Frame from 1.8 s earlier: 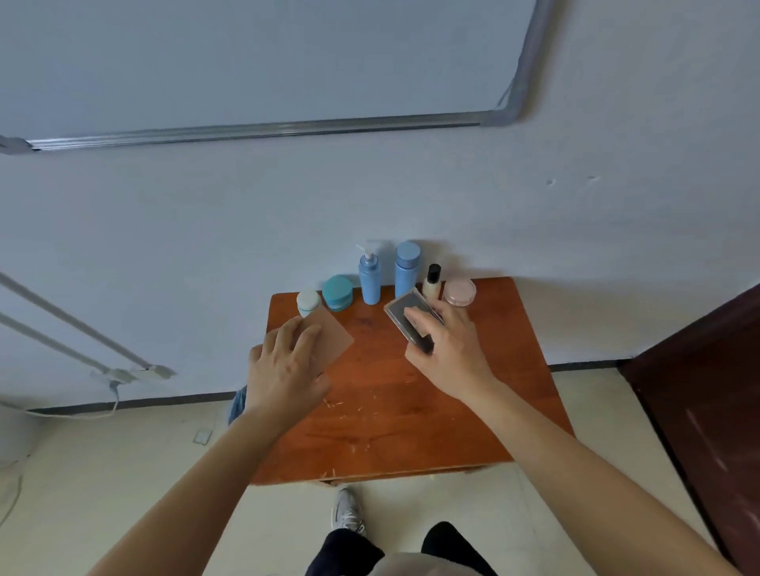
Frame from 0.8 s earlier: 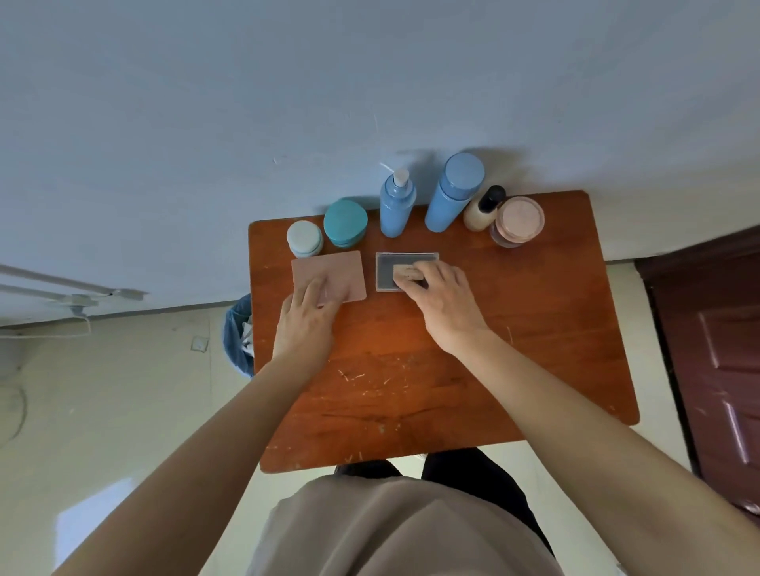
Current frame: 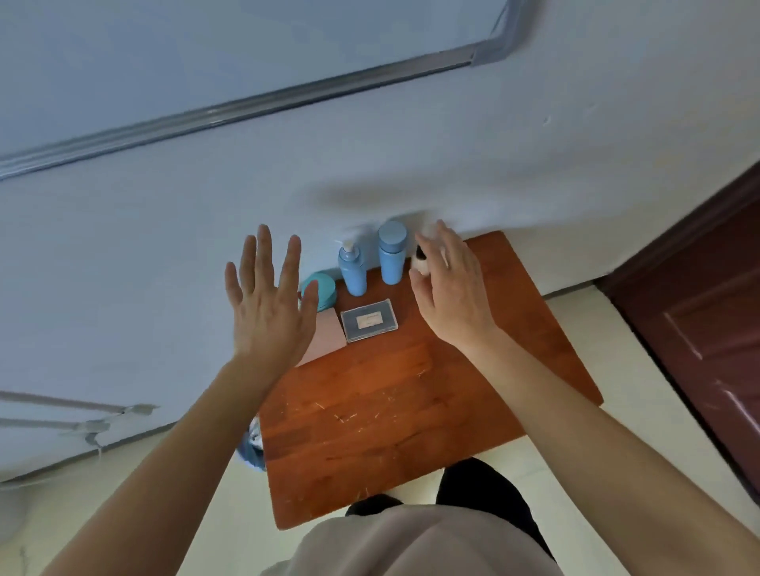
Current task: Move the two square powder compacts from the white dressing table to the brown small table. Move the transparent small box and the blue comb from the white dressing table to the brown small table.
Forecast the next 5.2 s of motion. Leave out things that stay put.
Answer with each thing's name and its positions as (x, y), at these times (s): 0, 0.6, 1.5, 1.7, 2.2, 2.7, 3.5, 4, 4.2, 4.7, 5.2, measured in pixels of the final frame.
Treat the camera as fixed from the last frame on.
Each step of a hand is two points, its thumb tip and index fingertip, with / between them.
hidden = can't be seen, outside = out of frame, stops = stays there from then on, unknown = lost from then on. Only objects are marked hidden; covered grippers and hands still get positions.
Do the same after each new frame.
left hand: (311, 280)/(291, 236) outside unknown
right hand: (416, 270)/(422, 233) outside unknown

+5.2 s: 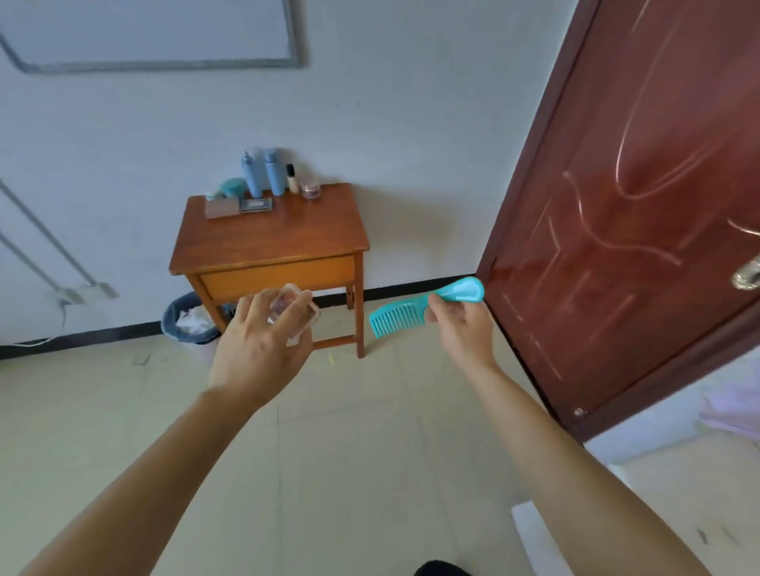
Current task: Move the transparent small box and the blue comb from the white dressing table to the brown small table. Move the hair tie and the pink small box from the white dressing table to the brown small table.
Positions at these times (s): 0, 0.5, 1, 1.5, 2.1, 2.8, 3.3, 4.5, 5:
small transparent square box: (294, 309) (221, 240) (219, 196) (235, 202) (229, 219) hidden hidden hidden hidden
teal wide-tooth comb: (425, 306) (307, 236) (286, 190) (300, 196) (296, 204) stops
left hand: (305, 335)/(307, 297) (233, 263)/(231, 233) (225, 216)/(222, 192) (239, 210)/(244, 197) (226, 231)/(234, 222) (235, 176)/(238, 164) (326, 120)/(333, 109) (674, 531)/(759, 519) outside
right hand: (433, 296)/(431, 307) (316, 211)/(311, 228) (292, 171)/(292, 178) (302, 184)/(300, 190) (285, 198)/(287, 204) (286, 176)/(293, 177) (387, 148)/(406, 144) outside outside

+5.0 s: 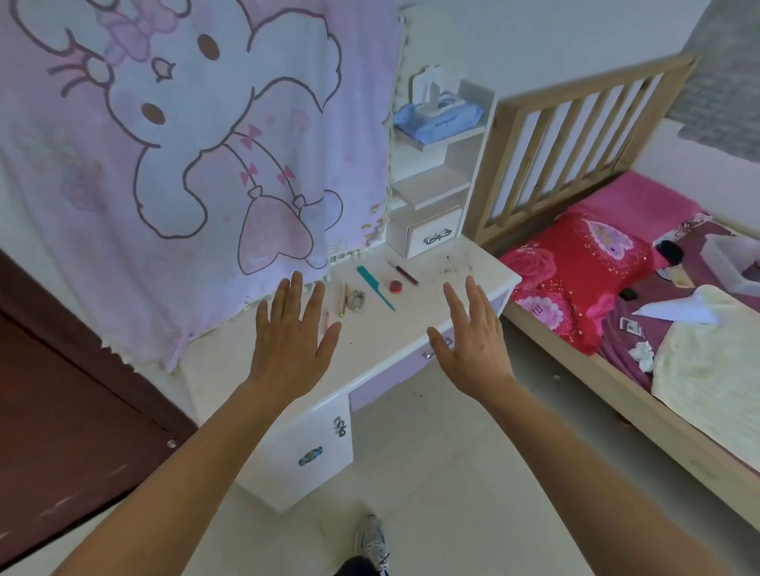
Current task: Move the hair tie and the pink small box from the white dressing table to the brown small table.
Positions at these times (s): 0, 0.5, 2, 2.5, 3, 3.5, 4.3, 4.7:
cream scrunchie hair tie: (355, 300) (355, 300) (316, 275) (246, 372) outside hidden hidden hidden
slim pink small box: (325, 321) hidden (271, 292) (238, 451) outside hidden hidden hidden
left hand: (335, 322)/(316, 287) (345, 284)/(333, 264) (285, 325)/(266, 296) (249, 478)/(234, 474) outside unknown
right hand: (432, 330)/(450, 286) (407, 275)/(411, 248) (331, 275)/(320, 271) (258, 362)/(247, 372) outside unknown

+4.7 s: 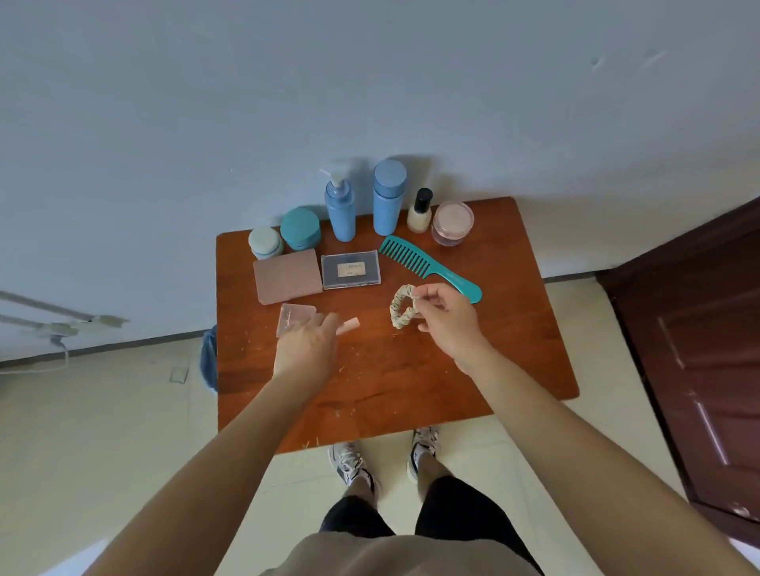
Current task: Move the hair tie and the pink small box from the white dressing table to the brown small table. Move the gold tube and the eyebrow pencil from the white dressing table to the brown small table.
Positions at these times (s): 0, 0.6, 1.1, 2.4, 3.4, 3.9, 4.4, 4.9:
slim pink small box: (344, 327) (352, 303) (349, 319) stops
left hand: (334, 337)/(337, 314) (342, 316)/(342, 295) (349, 203)/(323, 140) unknown
right hand: (420, 298)/(416, 291) (414, 300)/(411, 278) (479, 211)/(499, 167) unknown

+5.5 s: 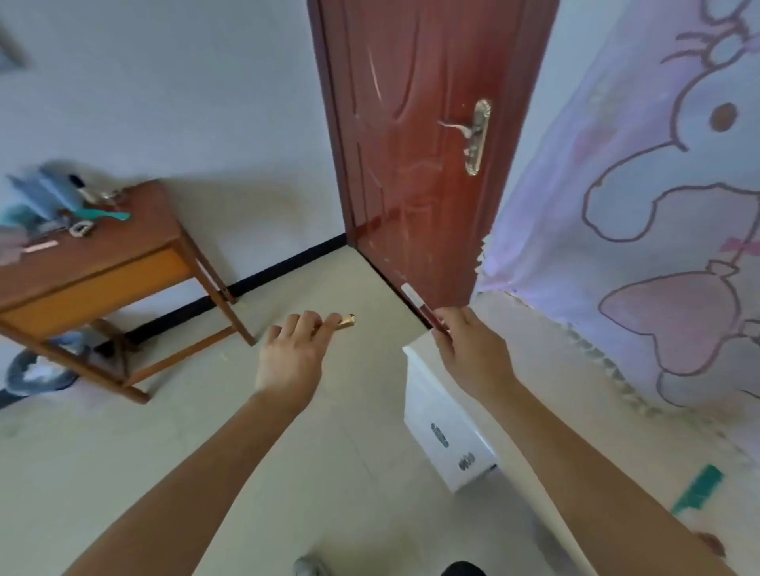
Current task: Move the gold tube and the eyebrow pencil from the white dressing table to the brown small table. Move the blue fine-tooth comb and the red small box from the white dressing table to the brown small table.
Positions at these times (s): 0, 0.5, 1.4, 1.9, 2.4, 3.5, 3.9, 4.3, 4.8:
gold tube: (337, 324) (35, 309) outside outside (20, 231) hidden hidden hidden hidden
dark red eyebrow pencil with silver cap: (425, 310) (135, 279) (39, 193) (54, 218) (74, 245) stops
left hand: (305, 354)/(330, 319) (8, 355)/(19, 309) outside outside (11, 245)/(21, 230) outside/(1, 154) (38, 128)/(52, 106) (144, 208)/(171, 176) (347, 334)/(386, 303)
right hand: (438, 333)/(437, 319) (141, 291)/(140, 279) (43, 194)/(42, 187) (47, 217)/(53, 211) (71, 241)/(76, 237) (66, 171)/(83, 153) (98, 168)/(112, 140) (177, 279)/(199, 264) (377, 434)/(431, 457)

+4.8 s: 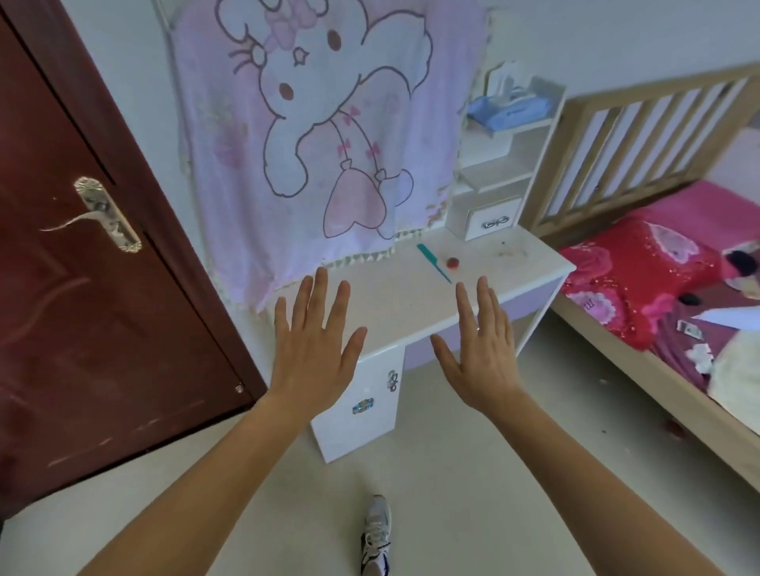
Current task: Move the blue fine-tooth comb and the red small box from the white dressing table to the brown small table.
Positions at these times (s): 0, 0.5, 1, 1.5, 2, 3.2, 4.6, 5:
teal fine-tooth tail comb: (433, 261) (433, 261) (433, 261) (433, 261) (432, 274) (375, 363) hidden hidden
small round red box: (452, 262) (452, 262) (452, 262) (452, 262) (466, 268) (361, 303) hidden hidden
left hand: (356, 331)/(339, 290) (421, 241)/(413, 218) (438, 247)/(424, 234) (449, 259)/(428, 255) (426, 273)/(424, 274) (390, 377)/(383, 374) unknown
right hand: (436, 334)/(464, 284) (481, 246)/(495, 219) (472, 250)/(467, 234) (483, 276)/(462, 267) (468, 269)/(465, 269) (380, 302)/(365, 298) unknown

